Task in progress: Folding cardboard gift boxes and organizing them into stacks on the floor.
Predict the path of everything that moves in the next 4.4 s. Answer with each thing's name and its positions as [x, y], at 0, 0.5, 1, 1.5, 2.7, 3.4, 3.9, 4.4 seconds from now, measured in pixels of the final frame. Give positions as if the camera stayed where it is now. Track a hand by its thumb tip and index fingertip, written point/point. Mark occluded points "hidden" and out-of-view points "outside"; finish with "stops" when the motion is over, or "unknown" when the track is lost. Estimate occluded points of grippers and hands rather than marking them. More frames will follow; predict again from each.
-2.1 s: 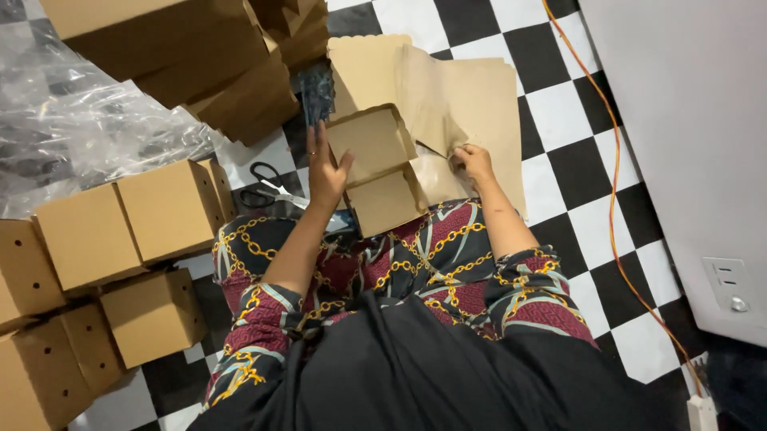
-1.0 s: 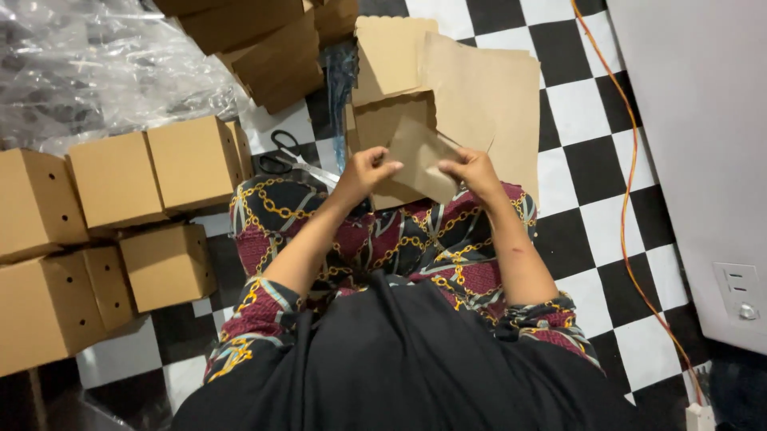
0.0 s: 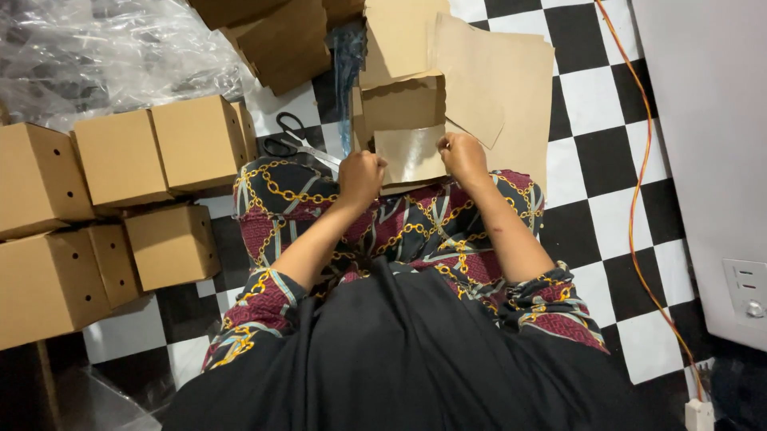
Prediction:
brown cardboard gift box: [403, 122] [403, 122] [403, 122] [404, 127] [403, 162] [392, 147] [392, 141] [409, 105]
left hand: [383, 169]/[385, 170] [381, 172]/[385, 174] [386, 165]/[387, 163] [379, 160]/[358, 155] [370, 155]/[363, 140] [375, 151]/[352, 142] [364, 144]/[359, 144] [365, 128]/[348, 112]
right hand: [443, 153]/[440, 149] [425, 158]/[426, 160] [417, 157]/[422, 154] [386, 171]/[384, 171] [423, 174]/[439, 157] [422, 158]/[435, 148] [417, 146]/[430, 136] [439, 109]/[451, 96]

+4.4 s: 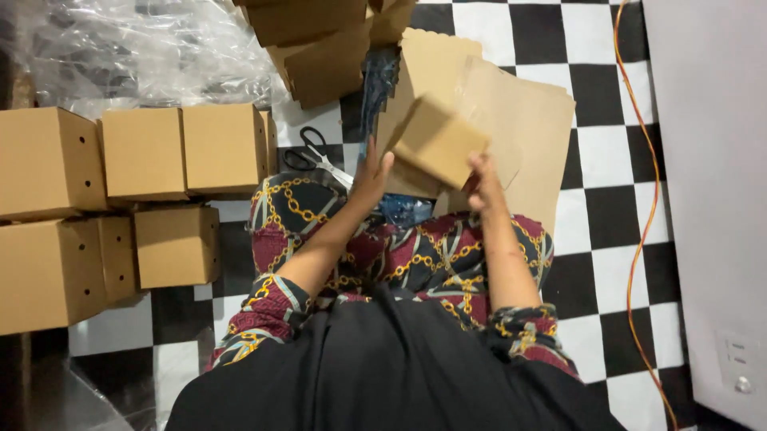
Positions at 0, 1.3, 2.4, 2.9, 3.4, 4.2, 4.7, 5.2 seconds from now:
brown cardboard gift box: [440, 144] [437, 11] stops
brown cardboard gift box: [46, 163] [46, 163] [410, 143] [406, 135] [419, 125] [410, 135] [413, 131] [417, 123]
small brown paper liner: [490, 151] [490, 151] [490, 151] [490, 151] [490, 151] [490, 151] [502, 155] [444, 166]
left hand: [392, 158]/[376, 139] [113, 136]/[88, 138] [403, 156]/[381, 145] [393, 172]/[385, 156] [395, 180]/[388, 183] [400, 195]/[397, 193] [406, 192]/[404, 182] [419, 158]/[415, 121]
right hand: [465, 149]/[476, 137] [481, 113]/[483, 106] [432, 159]/[445, 135] [414, 186]/[421, 151] [488, 100]/[487, 73] [478, 170]/[498, 142] [490, 156]/[508, 145] [461, 184]/[467, 168]

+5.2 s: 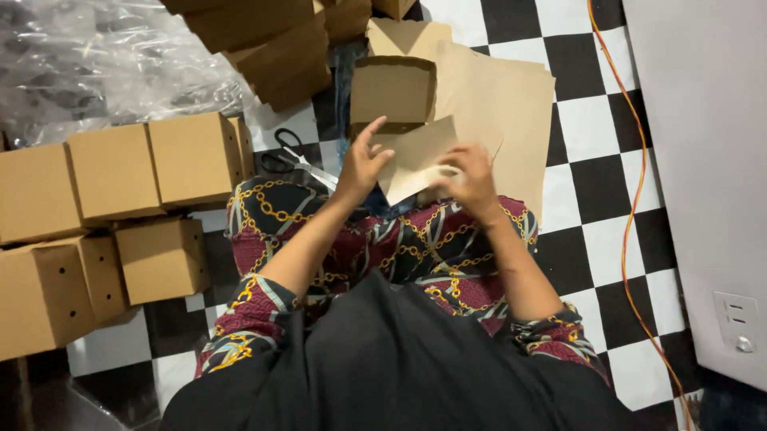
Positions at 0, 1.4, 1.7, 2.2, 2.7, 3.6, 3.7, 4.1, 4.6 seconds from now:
brown cardboard gift box: [392, 117] [392, 117] [392, 117] [392, 117] [396, 145] [391, 158] [392, 151] [389, 151] outside
small brown paper liner: [418, 159] [392, 147] [391, 149] [390, 140] [388, 166] hidden hidden hidden hidden
left hand: [391, 154]/[384, 116] [372, 149]/[378, 155] [376, 160]/[375, 153] [372, 151]/[373, 148] [361, 124]/[369, 110] [380, 162]/[361, 146] [382, 165]/[360, 153] [371, 157]/[352, 139] [398, 143]/[393, 129]
right hand: [438, 175]/[441, 159] [402, 150]/[406, 155] [405, 154]/[410, 150] [393, 154]/[394, 141] [466, 144]/[446, 148] [408, 164]/[417, 160] [412, 161]/[423, 151] [418, 163]/[427, 156] [461, 16]/[454, 36]

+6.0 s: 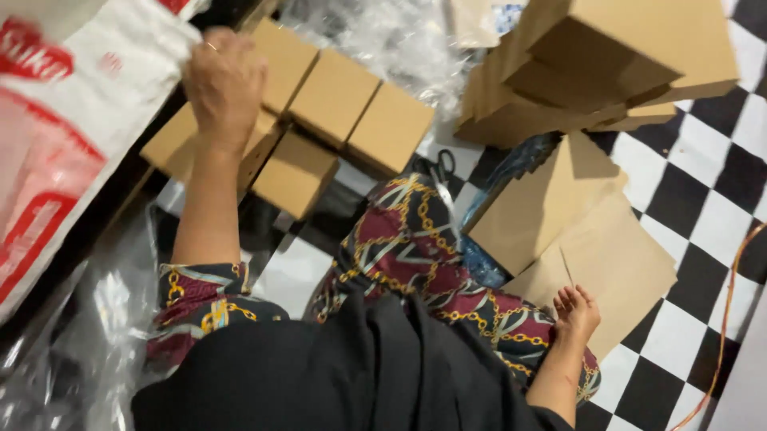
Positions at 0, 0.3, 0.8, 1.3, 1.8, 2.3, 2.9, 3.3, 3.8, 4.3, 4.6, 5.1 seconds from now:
brown cardboard gift box: [192, 141] [208, 137] [351, 219] [505, 242] [528, 229] [507, 230] [541, 234] stops
small brown paper liner: [587, 257] [587, 257] [587, 257] [587, 257] [587, 257] [587, 257] [576, 258] [602, 257] [612, 273] [608, 281] [585, 271] [628, 297]
left hand: [253, 63]/[240, 42] [215, 151]/[139, 142] [322, 209]/[314, 159] [527, 229]/[543, 193] [508, 219]/[507, 198] [496, 190]/[496, 166] [541, 199]/[556, 182] [579, 248]/[574, 246] [583, 262]/[582, 270] [582, 268]/[580, 281] [577, 268]/[565, 267] [591, 274]/[594, 255]
right hand: [571, 288]/[578, 285] [544, 230]/[551, 224] [418, 234]/[412, 200] [514, 258]/[529, 251] [528, 252]/[545, 244] [540, 261]/[558, 254] [578, 264]/[578, 264] [589, 280]/[591, 276] [589, 287]/[608, 287] [577, 285]/[620, 286] [592, 305]/[600, 305] [618, 318]/[628, 318]

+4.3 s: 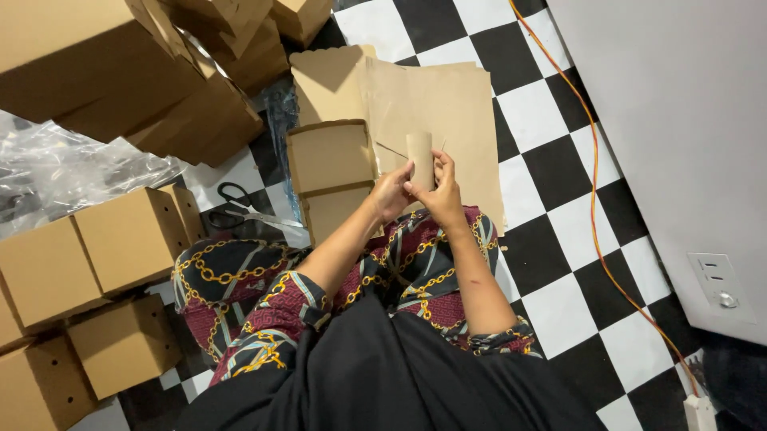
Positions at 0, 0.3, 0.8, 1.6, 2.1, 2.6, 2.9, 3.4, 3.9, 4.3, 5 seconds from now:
small brown paper liner: [419, 159] [415, 157] [451, 149] [410, 181] [285, 191] [352, 192] [354, 204] [352, 208] [351, 203] [349, 198] hidden
small brown paper sheet: hidden [429, 192] [414, 212] [414, 212] [399, 195] [403, 216] stops
left hand: [410, 158]/[424, 164] [410, 159]/[411, 162] [414, 159]/[405, 141] [406, 198]/[398, 171] [285, 207]/[279, 184] [317, 201]/[307, 178] [325, 218]/[327, 217] [330, 217]/[336, 220] [343, 211]/[340, 207] [343, 208]/[339, 209] [309, 188]/[316, 184]
right hand: [405, 185]/[435, 149] [454, 167]/[461, 160] [474, 160]/[483, 150] [422, 178]/[423, 182] [401, 204]/[405, 200] [389, 190]/[398, 179] [389, 200]/[392, 193] [377, 198]/[378, 203] [368, 198]/[371, 201] [362, 196]/[364, 198] [396, 169]/[377, 156]

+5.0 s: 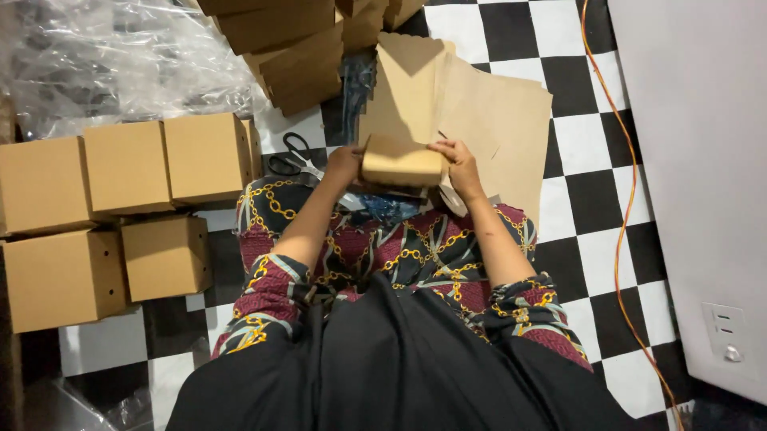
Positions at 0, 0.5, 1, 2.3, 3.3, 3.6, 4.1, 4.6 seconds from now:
brown cardboard gift box: [401, 164] [401, 171] [390, 155] [373, 120] outside outside outside hidden
left hand: [361, 156]/[366, 155] [379, 181]/[364, 156] [371, 152]/[353, 148] [361, 143]/[325, 117] [383, 179]/[381, 175] [396, 184]/[394, 172] [372, 148]/[377, 139] [218, 256]/[153, 240]
right hand: [445, 158]/[431, 142] [444, 176]/[447, 169] [423, 182]/[428, 153] [414, 161]/[426, 143] [484, 35]/[489, 31] outside [435, 113]/[436, 110] [449, 165]/[450, 155]

